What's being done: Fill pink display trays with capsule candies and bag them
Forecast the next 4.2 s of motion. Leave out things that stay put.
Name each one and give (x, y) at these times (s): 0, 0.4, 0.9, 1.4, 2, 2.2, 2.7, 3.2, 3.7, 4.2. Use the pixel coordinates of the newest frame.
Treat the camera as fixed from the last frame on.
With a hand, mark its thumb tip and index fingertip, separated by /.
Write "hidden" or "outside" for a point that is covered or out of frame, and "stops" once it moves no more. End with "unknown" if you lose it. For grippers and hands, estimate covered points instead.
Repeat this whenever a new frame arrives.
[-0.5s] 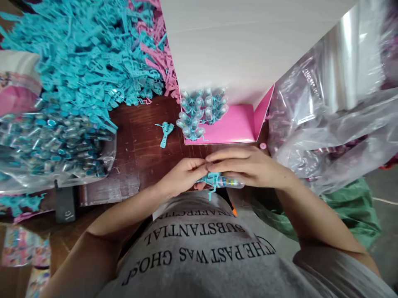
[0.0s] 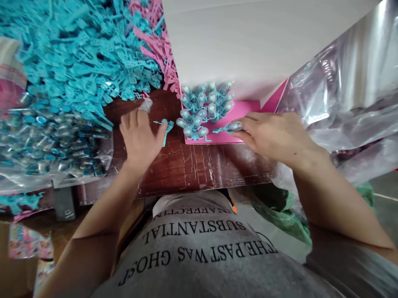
blue plastic toy with candy capsules: (229, 127) (220, 120) (220, 123) (222, 126) hidden hidden hidden hidden hidden hidden
blue plastic toy holder: (167, 128) (164, 127) (156, 142) (161, 150) (141, 174) (124, 187) (116, 191) (116, 188) (109, 194) (123, 190)
clear candy capsule with blue cap: hidden hidden hidden hidden hidden hidden (80, 196) (94, 189) (83, 193) (101, 186)
clear candy capsule with blue cap: hidden hidden hidden hidden hidden hidden hidden (71, 187) (86, 180) (98, 197)
left hand: (172, 125)/(158, 113) (163, 133)/(159, 122) (152, 147)/(156, 148) (159, 159)/(160, 158) (120, 182)/(132, 181) (98, 196)/(113, 199) (84, 203)/(104, 200) (93, 200)/(102, 196) (80, 204)/(98, 206) (107, 200)/(113, 198)
right hand: (230, 130)/(234, 130) (219, 123)/(229, 122) (221, 129)/(228, 128) (220, 131)/(226, 119) (160, 150)/(147, 127) (89, 168)/(85, 162) (80, 192)/(71, 192) (86, 197)/(93, 189) (98, 177)/(98, 174) (112, 194)/(112, 191)

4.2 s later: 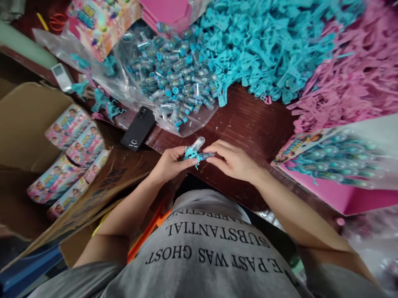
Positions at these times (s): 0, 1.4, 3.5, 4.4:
blue plastic toy holder: (193, 156) (369, 202) hidden hidden
clear candy capsule with blue cap: (198, 144) (352, 198) hidden hidden
pink plastic toy holder: hidden hidden (327, 81) (279, 190)
left hand: (199, 160)/(195, 159) (285, 169)/(296, 148) (374, 57)/(373, 41) (293, 189)/(288, 189)
right hand: (208, 159)/(203, 154) (341, 196)/(343, 192) (329, 181)/(350, 163) (315, 182)/(320, 163)

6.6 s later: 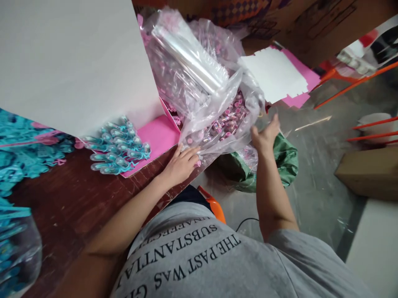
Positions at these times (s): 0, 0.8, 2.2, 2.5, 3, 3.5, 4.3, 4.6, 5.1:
pink plastic toy holder: hidden (166, 188) (157, 187) (163, 184) (167, 187) (160, 147) (139, 125) (140, 121) (141, 125)
clear candy capsule with pink cap: hidden (165, 178) (157, 175) (165, 173) (173, 182) (169, 136) hidden hidden (144, 118)
clear candy capsule with pink cap: hidden hidden (210, 145) (173, 182) (174, 186) (173, 141) hidden hidden hidden
left hand: (192, 164)/(199, 163) (164, 185)/(166, 191) (166, 189)/(161, 189) (170, 190)/(169, 186) (163, 189)/(164, 187) (162, 182)/(155, 173) (80, 150)/(83, 143) (82, 151)/(82, 152) (91, 193)/(85, 189)
right hand: (251, 123)/(260, 106) (176, 180)/(166, 175) (201, 151)/(199, 146) (175, 188)/(169, 182) (170, 181)/(173, 185) (162, 148)/(158, 144) (136, 120)/(141, 125) (146, 118)/(144, 114) (214, 130)/(217, 127)

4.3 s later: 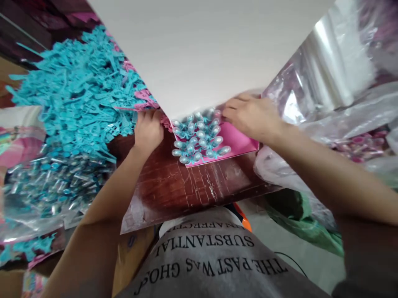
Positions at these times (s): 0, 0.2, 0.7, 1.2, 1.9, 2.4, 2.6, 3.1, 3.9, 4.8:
pink plastic toy holder: hidden hidden (157, 157) (167, 176) (223, 203) (235, 206) (237, 210) (215, 190) (243, 194) (229, 193)
clear candy capsule with pink cap: hidden hidden hidden hidden (230, 202) (243, 205) (237, 198) (223, 181) (250, 183) (243, 186)
clear candy capsule with pink cap: hidden hidden hidden hidden hidden hidden hidden (318, 172) (260, 203) (250, 198)
left hand: (159, 123)/(162, 117) (161, 125)/(158, 124) (156, 164)/(153, 159) (170, 179)/(171, 174) (223, 207)/(223, 197) (233, 210)/(230, 203) (236, 214)/(233, 211) (222, 197)/(223, 190) (251, 206)/(245, 195) (232, 194)/(225, 188)
right hand: (225, 111)/(224, 118) (240, 114)/(237, 107) (308, 152)/(311, 148) unknown

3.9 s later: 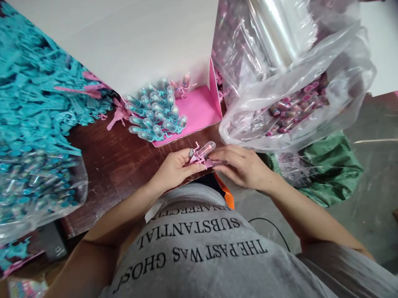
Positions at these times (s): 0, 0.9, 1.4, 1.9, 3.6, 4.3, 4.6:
pink plastic toy holder: (198, 158) (185, 158) (191, 116) (196, 81) (192, 81) stops
clear candy capsule with pink cap: (207, 149) (199, 151) (201, 110) (202, 79) hidden hidden hidden
clear candy capsule with pink cap: (214, 163) (205, 160) hidden hidden hidden hidden hidden
pink plastic toy holder: (118, 115) (118, 115) (118, 115) (118, 115) (167, 165) (201, 154) (203, 154)
clear candy capsule with pink cap: hidden hidden hidden hidden (258, 130) (214, 152) (210, 143)
left hand: (208, 168)/(206, 162) (192, 162)/(187, 159) (181, 100)/(177, 95) (175, 95)/(174, 93) (175, 167)/(181, 171) (199, 156)/(204, 153) (208, 159)/(207, 153)
right hand: (211, 170)/(206, 160) (197, 168)/(191, 156) unknown

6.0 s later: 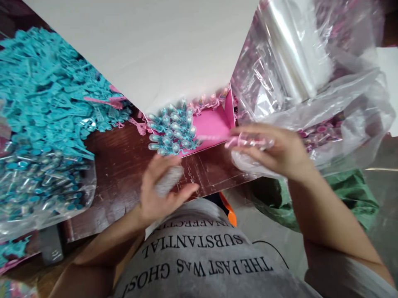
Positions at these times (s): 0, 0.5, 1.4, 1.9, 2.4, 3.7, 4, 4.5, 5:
pink plastic toy holder: (239, 142) (228, 128) (214, 113) hidden hidden (203, 119) stops
pink plastic toy holder: hidden (144, 128) (125, 149) (132, 153) (155, 158) (156, 182) (198, 179) (211, 188) (208, 181)
left hand: (190, 176)/(176, 156) (138, 133)/(141, 129) (133, 157)/(135, 156) (138, 160)/(141, 159) (165, 162)/(156, 158) (157, 179)/(157, 180) (201, 181)/(202, 177) (213, 185)/(209, 189) (206, 182)/(206, 180)

